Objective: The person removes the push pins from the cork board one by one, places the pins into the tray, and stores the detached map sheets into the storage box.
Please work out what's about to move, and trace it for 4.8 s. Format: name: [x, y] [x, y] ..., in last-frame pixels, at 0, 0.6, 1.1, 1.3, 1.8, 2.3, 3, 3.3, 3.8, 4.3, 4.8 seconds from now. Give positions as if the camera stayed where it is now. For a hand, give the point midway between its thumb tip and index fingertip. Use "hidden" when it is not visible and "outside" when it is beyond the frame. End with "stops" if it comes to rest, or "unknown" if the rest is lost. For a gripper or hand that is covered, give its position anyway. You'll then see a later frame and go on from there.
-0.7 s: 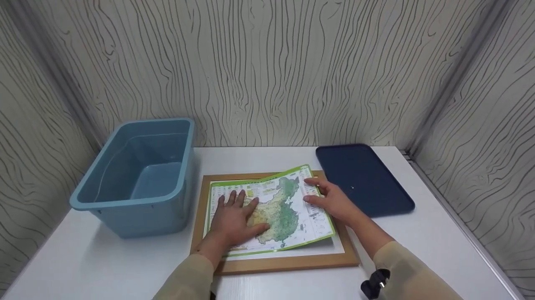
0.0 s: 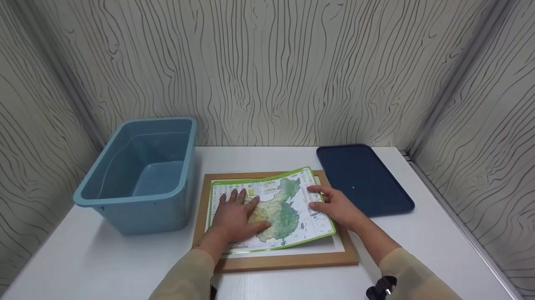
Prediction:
green-bordered laminated map sheet: [271, 212] [272, 212] [274, 204] [277, 200] [279, 188] stops
right hand: [314, 203] [316, 204] [323, 198] [326, 195] [330, 187] stops

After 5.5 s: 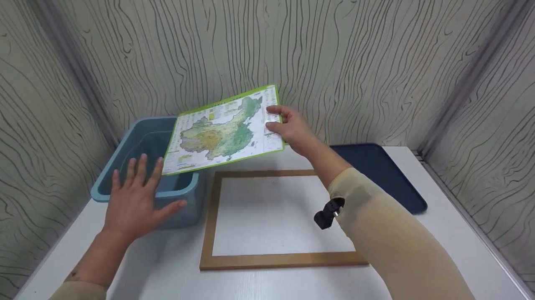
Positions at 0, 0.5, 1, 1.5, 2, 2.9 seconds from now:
green-bordered laminated map sheet: [225, 132] [226, 132] [227, 132] [221, 134] [218, 139] [213, 146]
right hand: [273, 125] [272, 124] [272, 124] [266, 126] [261, 127] [245, 137]

